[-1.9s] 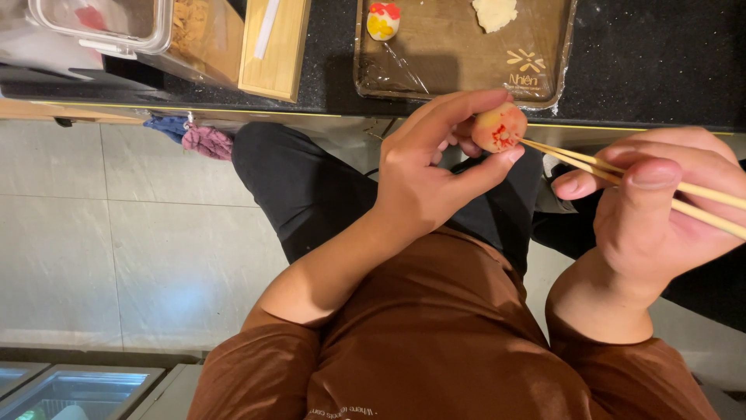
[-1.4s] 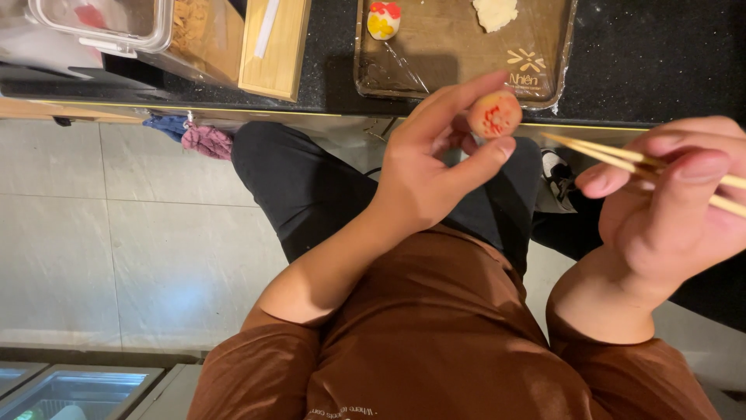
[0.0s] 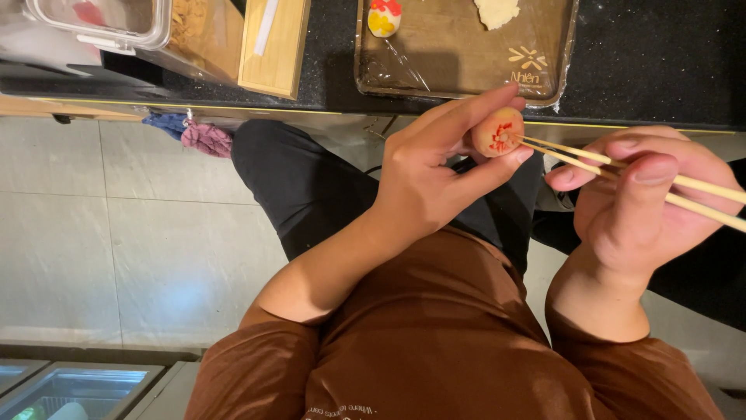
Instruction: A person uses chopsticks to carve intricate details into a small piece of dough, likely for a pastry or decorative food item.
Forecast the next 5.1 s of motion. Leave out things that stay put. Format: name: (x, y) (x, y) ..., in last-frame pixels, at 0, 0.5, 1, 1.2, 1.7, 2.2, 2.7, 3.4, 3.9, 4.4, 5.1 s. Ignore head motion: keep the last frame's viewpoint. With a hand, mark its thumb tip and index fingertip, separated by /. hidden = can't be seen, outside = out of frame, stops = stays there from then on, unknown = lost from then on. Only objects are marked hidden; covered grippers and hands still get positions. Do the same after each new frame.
right hand: (652, 159)/(616, 152) (648, 157)/(613, 149) (666, 160)/(635, 153) (702, 163)/(649, 155) (655, 150)/(615, 150) (644, 152)/(609, 151) (636, 154)/(604, 157) (634, 155)/(605, 149) (645, 152)/(612, 146) (652, 145)/(612, 150) (648, 153)/(612, 160)

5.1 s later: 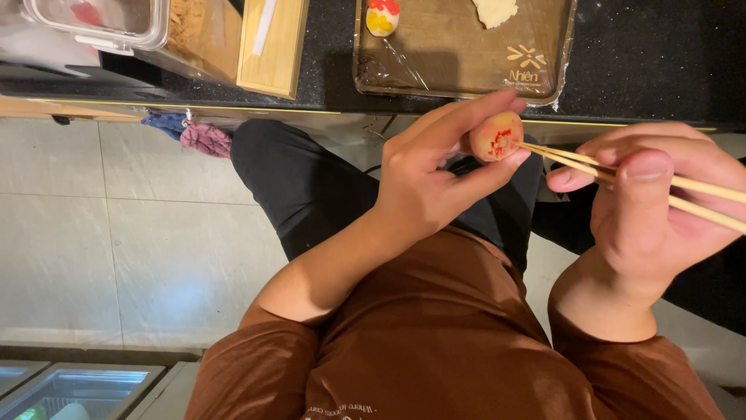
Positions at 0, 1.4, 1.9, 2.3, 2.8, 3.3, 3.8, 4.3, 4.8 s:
pair of wooden chopsticks: (639, 182) (646, 171) (644, 164) (641, 172) (630, 174) (634, 175) (651, 181) (638, 176) (635, 172)
left hand: (522, 154)/(514, 102) (519, 157)/(520, 87) (523, 165)/(517, 93) (524, 166)/(520, 96) (522, 164)/(518, 97) (523, 169)/(522, 102) (522, 165)/(514, 98) (517, 155)/(516, 102) (517, 157)/(520, 103)
right hand: (646, 151)/(610, 157) (686, 152)/(647, 154) (695, 152)/(642, 143) (678, 160)/(631, 151) (658, 162)/(621, 154) (663, 166)/(619, 154) (709, 170)/(653, 160) (673, 158)/(629, 154) (655, 152)/(620, 150)

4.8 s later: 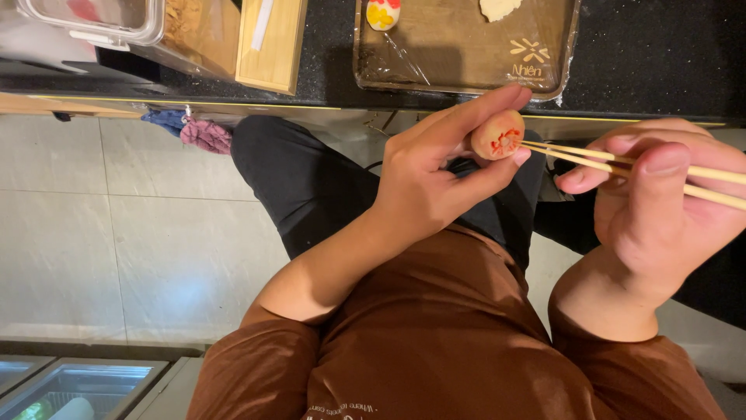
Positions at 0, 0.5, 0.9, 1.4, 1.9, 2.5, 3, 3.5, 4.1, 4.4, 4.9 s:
right hand: (662, 149)/(626, 147) (661, 148)/(620, 145) (664, 150)/(621, 146) (655, 148)/(620, 147) (659, 138)/(622, 150) (659, 137)/(620, 152) (665, 146)/(626, 150) (668, 150)/(623, 148) (689, 152)/(640, 142) (680, 143)/(631, 144) (670, 133)/(624, 142)

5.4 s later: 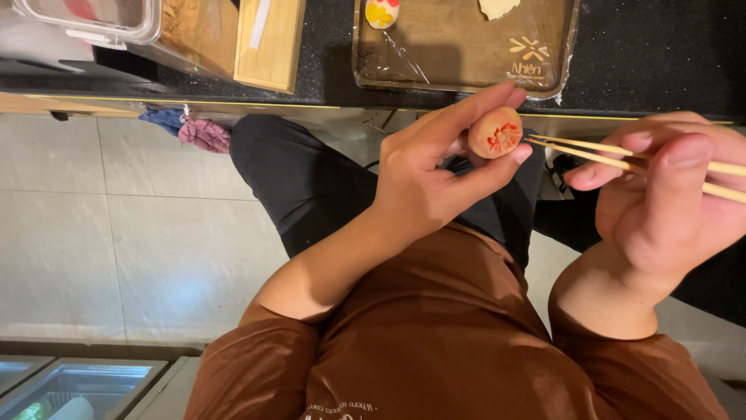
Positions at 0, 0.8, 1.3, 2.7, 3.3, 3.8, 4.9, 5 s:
peach dough ball with red carved petals: (495, 132) (497, 136) (495, 136) (498, 132) (497, 131) (493, 127) (498, 115) (497, 115)
pair of wooden chopsticks: (647, 163) (642, 162) (638, 165) (645, 161) (646, 162) (646, 160) (635, 167) (634, 173)
left hand: (524, 156)/(509, 92) (520, 152)/(511, 95) (523, 154)/(512, 97) (518, 142)/(514, 97) (516, 141)/(514, 99) (519, 146)/(510, 92) (515, 149)/(511, 72) (514, 147)/(511, 75)
right hand: (691, 140)/(641, 144) (663, 141)/(630, 139) (639, 134)/(609, 141) (680, 140)/(625, 137) (667, 139)/(626, 136) (686, 139)/(648, 136) (652, 148)/(611, 141) (652, 153)/(611, 147)

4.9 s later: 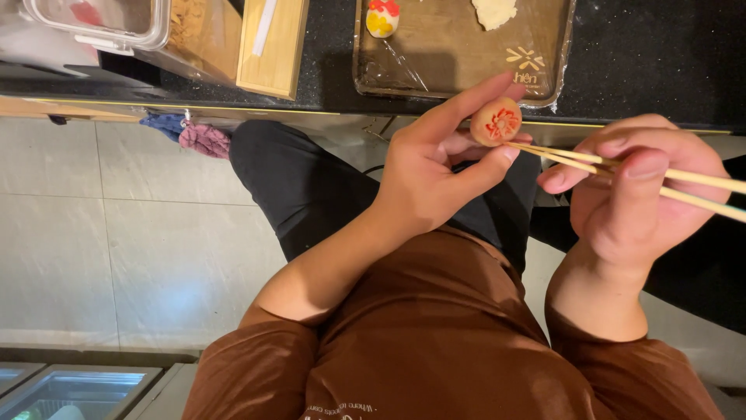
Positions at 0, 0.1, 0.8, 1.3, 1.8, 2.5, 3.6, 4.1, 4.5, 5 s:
peach dough ball with red carved petals: (495, 121) (495, 121) (484, 129) (471, 123) stops
pair of wooden chopsticks: (627, 173) (626, 178) (653, 182) (625, 222) (617, 230) (614, 244) (612, 254) (613, 241) (617, 241) (609, 247)
left hand: (511, 155)/(508, 80) (511, 153)/(507, 83) (510, 146)/(496, 104) (508, 140)/(473, 107) (507, 137)/(473, 107) (499, 135)/(477, 101) (503, 131)/(484, 92) (501, 132)/(486, 93) (493, 132)/(484, 94) (491, 133)/(483, 91)
right hand: (643, 154)/(604, 147) (643, 159)/(604, 153) (718, 174)/(655, 164) (611, 216)/(582, 189) (578, 210)/(563, 186) (570, 228)/(556, 193) (562, 229)/(546, 191) (561, 218)/(553, 188) (562, 212)/(553, 183) (553, 211)/(545, 181)

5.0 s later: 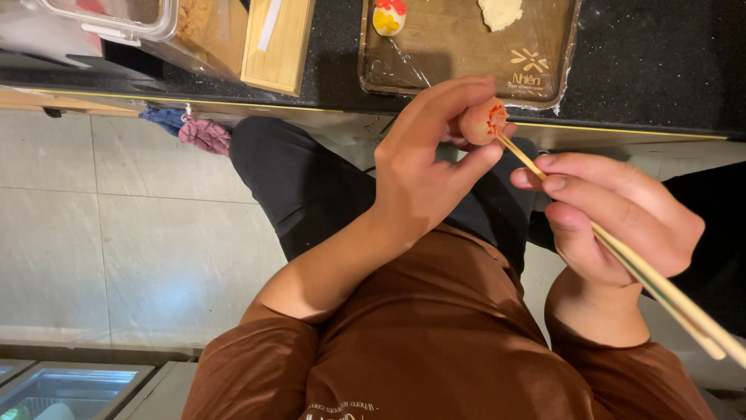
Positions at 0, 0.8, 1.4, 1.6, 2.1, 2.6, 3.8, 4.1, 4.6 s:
peach dough ball with red carved petals: (483, 121) (485, 120) (507, 96) (527, 70) (574, 55) (566, 81) (539, 112) stops
pair of wooden chopsticks: (615, 247) (617, 252) (690, 168) (690, 145) (676, 128) (687, 141) (688, 140) (686, 140) (679, 140)
left hand: (498, 133)/(492, 91) (499, 137)/(490, 91) (522, 127)/(514, 71) (540, 104)/(535, 34) (561, 91)/(578, 12) (549, 110)/(568, 47) (528, 146)/(538, 86) (528, 147)/(532, 74) (526, 147)/(532, 81)
right hand: (560, 211)/(551, 182) (566, 229)/(555, 190) (721, 148)/(674, 134) (723, 120)/(678, 115) (707, 105)/(670, 105) (713, 113)/(671, 116) (711, 109)/(664, 108) (712, 107)/(658, 113) (697, 108)/(652, 113)

